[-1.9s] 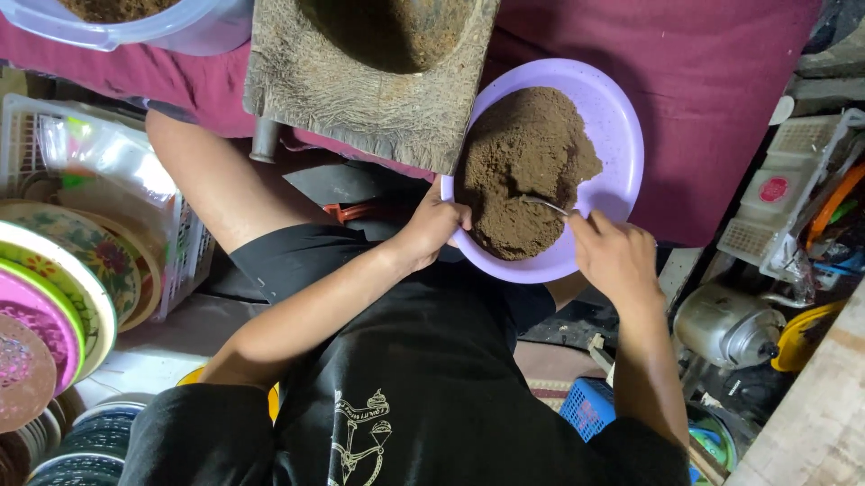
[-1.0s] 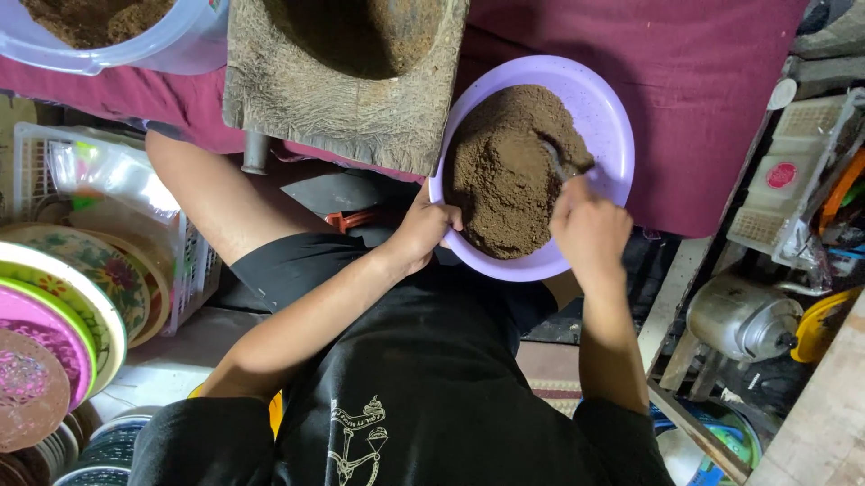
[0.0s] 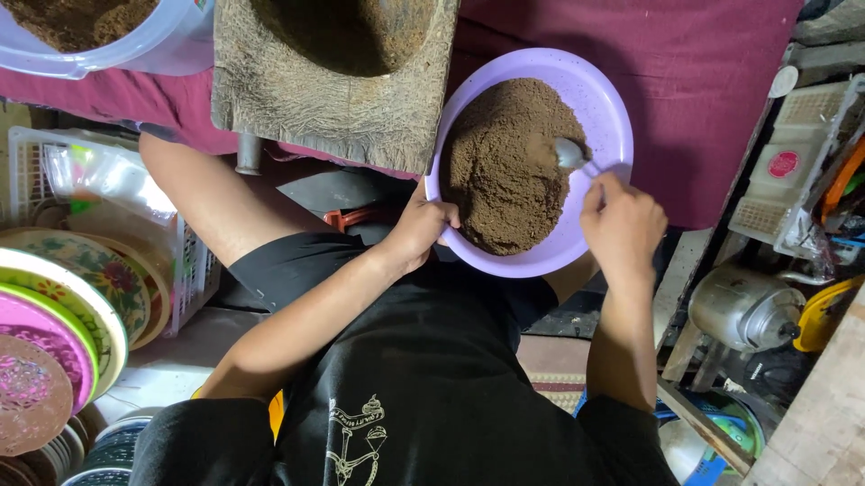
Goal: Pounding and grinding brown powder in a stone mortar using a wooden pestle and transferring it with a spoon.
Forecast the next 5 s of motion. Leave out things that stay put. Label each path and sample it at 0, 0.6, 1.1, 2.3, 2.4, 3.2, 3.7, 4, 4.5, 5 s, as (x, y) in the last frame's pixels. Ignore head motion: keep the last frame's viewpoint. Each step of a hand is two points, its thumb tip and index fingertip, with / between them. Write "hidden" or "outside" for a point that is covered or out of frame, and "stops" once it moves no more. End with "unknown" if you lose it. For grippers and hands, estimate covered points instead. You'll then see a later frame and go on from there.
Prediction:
purple plastic bowl: (530, 162) (529, 163) (529, 161) (525, 165) (525, 167) (524, 165) (520, 163) (523, 163) (514, 159) (489, 156)
metal spoon: (585, 165) (506, 154) (603, 133) (517, 150) (520, 166) (530, 157) (524, 176) (534, 201) (540, 169) (550, 154)
left hand: (463, 225)/(452, 170) (461, 226)/(449, 171) (457, 224)/(449, 171) (454, 228)/(443, 178) (455, 228)/(443, 177) (458, 229)/(442, 173) (457, 229)/(443, 172) (457, 229)/(446, 174) (458, 227)/(442, 173) (444, 224)/(421, 173)
right hand: (592, 188)/(594, 192) (532, 167)/(520, 161) (611, 164)/(612, 158) (543, 155)/(511, 151) (555, 173)/(520, 169) (560, 180)/(548, 171) (543, 197)/(533, 191) (561, 221)/(544, 215) (563, 190)/(558, 181) (592, 189)/(590, 186)

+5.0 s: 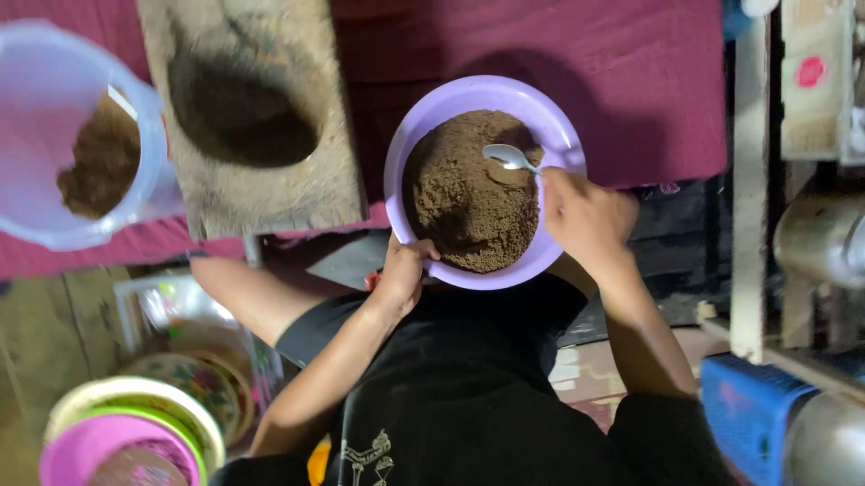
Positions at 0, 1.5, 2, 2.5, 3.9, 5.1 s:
purple plastic bowl: (484, 182) (563, 127) (553, 119) stops
metal spoon: (527, 165) (610, 138) (594, 130) stops
rectangular stone mortar: (251, 105) (251, 105) (251, 105) (186, 108) (222, 92) (277, 133)
left hand: (440, 256)/(415, 217) (491, 155)/(461, 137) (372, 261)/(362, 226) (248, 249)/(211, 153) (172, 206)/(176, 184) (179, 148)/(209, 145)
right hand: (554, 187)/(553, 185) (648, 147)/(671, 130) (594, 217)/(652, 196) (212, 66)/outside (245, 43)/outside (328, 119)/(399, 97)

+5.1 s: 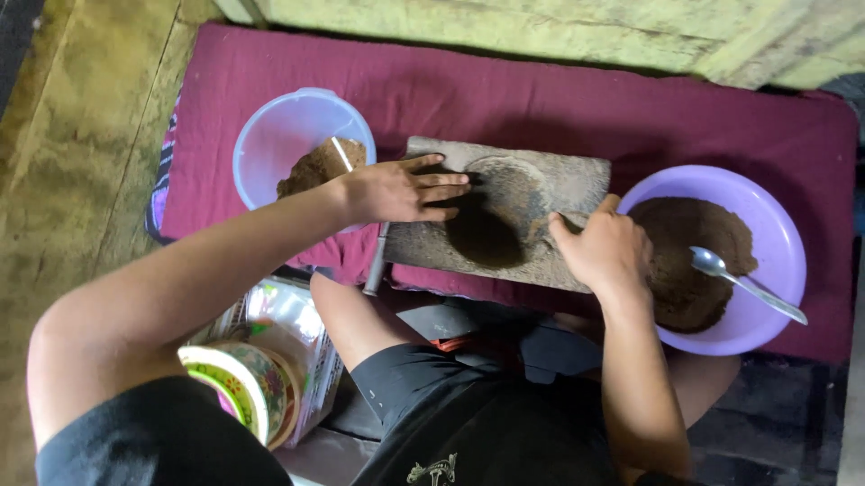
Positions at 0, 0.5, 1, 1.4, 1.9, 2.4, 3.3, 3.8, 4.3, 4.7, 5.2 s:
metal spoon: (743, 282) (743, 282) (743, 282) (743, 282) (743, 282) (743, 282) (730, 290) outside (795, 247) (860, 319) (771, 331)
rectangular stone mortar: (496, 212) (518, 231) (515, 239) (537, 259) stops
translucent blue plastic bucket: (304, 155) (304, 155) (304, 155) (304, 155) (323, 164) (318, 174) (536, 175) (658, 200) (752, 295) (779, 347) (758, 348)
left hand: (429, 203)/(453, 208) (416, 212)/(468, 172) (474, 185)/(466, 153) (394, 234)/(396, 208) (329, 224)/(292, 211) (344, 267)/(277, 228) (539, 306)/(501, 246) (605, 325)/(575, 227) (655, 392)/(664, 259) (704, 421)/(704, 284) (742, 455)/(735, 312)
right hand: (554, 218)/(606, 216) (559, 222)/(610, 167) (549, 225)/(585, 169) (551, 225)/(586, 169) (551, 218)/(583, 164) (562, 210)/(589, 163) (740, 314)/(744, 299) outside (828, 245)/(811, 237) outside (753, 345)/(755, 357)

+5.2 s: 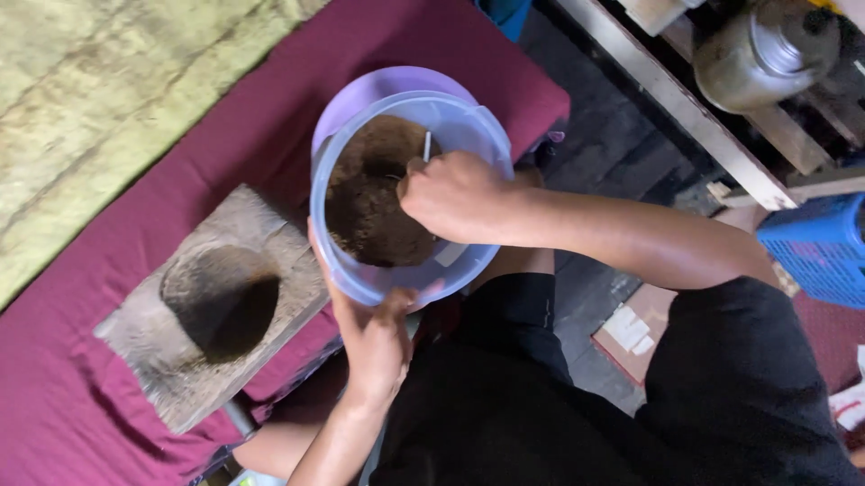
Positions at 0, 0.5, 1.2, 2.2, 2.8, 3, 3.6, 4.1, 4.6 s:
metal spoon: (403, 180) (318, 205) (119, 265) (163, 295) (13, 278) (159, 229) (251, 220) (315, 214) (148, 263)
translucent blue plastic bucket: (411, 198) (371, 180) (118, 249) outside (73, 267) (178, 222) (327, 186) (295, 177) (127, 226)
left hand: (439, 298)/(323, 221) (408, 295)/(300, 222) (193, 340)/(51, 318) (69, 395)/outside (165, 350)/outside (234, 326)/(90, 303) (348, 308)/(230, 231) (321, 287)/(225, 248) (210, 318)/(103, 310)
right hand: (422, 192)/(431, 198) (412, 194)/(418, 199) (182, 205)/(175, 211) (226, 244)/(195, 247) (164, 187)/(104, 185) (259, 187)/(216, 168) (384, 218)/(392, 226) (356, 188)/(365, 210) (223, 204)/(228, 229)

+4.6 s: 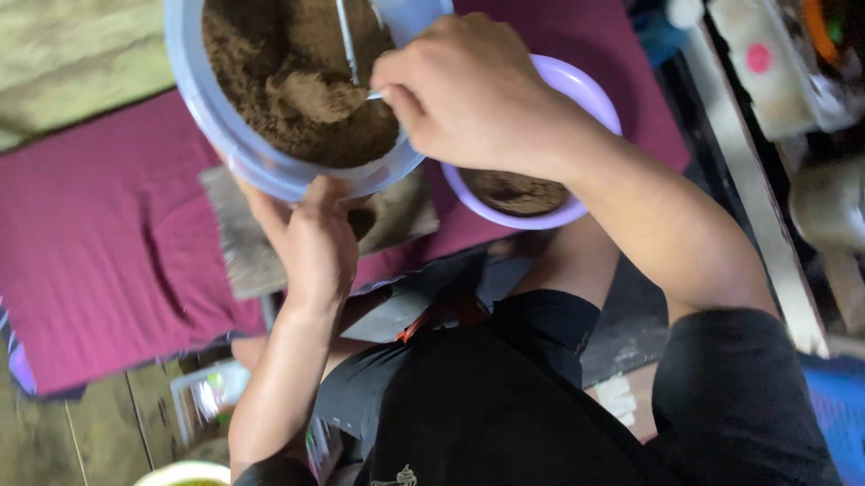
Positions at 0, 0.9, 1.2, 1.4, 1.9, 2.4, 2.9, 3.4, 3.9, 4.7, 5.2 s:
metal spoon: (370, 96) (290, 130) (171, 108) (87, 67) (199, 82) (219, 118) (238, 152) (214, 134) (327, 146) (185, 200) (200, 203)
translucent blue plastic bucket: (308, 65) (150, 163) (185, 136) (239, 123) (310, 121) (303, 122) (238, 117) (159, 146) (53, 218) (157, 196) (152, 200)
left hand: (331, 188)/(239, 134) (190, 256)/(38, 249) (219, 253)/(41, 243) (250, 262)/(86, 222) (288, 253)/(144, 196) (294, 245)/(145, 187) (254, 244)/(73, 204) (202, 279)/(25, 262) (124, 305)/outside (199, 299)/(74, 308) (193, 288)/(71, 310)
right hand: (418, 84)/(407, 110) (343, 129)/(307, 119) (241, 89)/(180, 81) (143, 64)/(88, 47) (265, 70)/(226, 72) (301, 139)/(299, 143) (241, 142)/(240, 146) (227, 119)/(215, 119) (363, 143)/(339, 127) (214, 186)/(204, 186) (208, 193)/(225, 197)

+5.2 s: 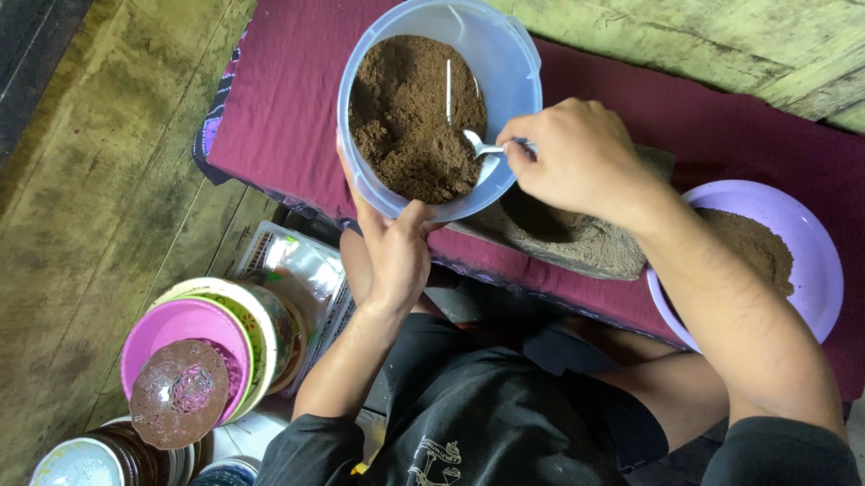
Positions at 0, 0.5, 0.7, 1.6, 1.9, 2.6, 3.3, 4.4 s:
metal spoon: (496, 147) (605, 125) (632, 152) (542, 140) (508, 126) (613, 211) (625, 229) (611, 242)
translucent blue plastic bucket: (439, 109) (419, 98) (394, 87) (343, 116) (343, 113) (338, 121) stops
dark wooden pestle: (429, 205) (429, 205) (429, 205) (429, 205) (429, 205) (429, 205) (423, 241) (418, 205)
left hand: (449, 207)/(344, 148) (413, 203)/(343, 141) (404, 197)/(316, 133) (358, 165)/(277, 144) (346, 158)/(297, 141) (414, 227)/(410, 202) (433, 246)/(415, 226) (447, 187)/(438, 195)
right hand: (516, 147)/(512, 155) (638, 123)/(624, 116) (667, 158)/(648, 156) (573, 149)/(568, 149) (547, 128)/(534, 131) (638, 231)/(633, 221) (638, 217)/(642, 234) (620, 228)/(627, 243)

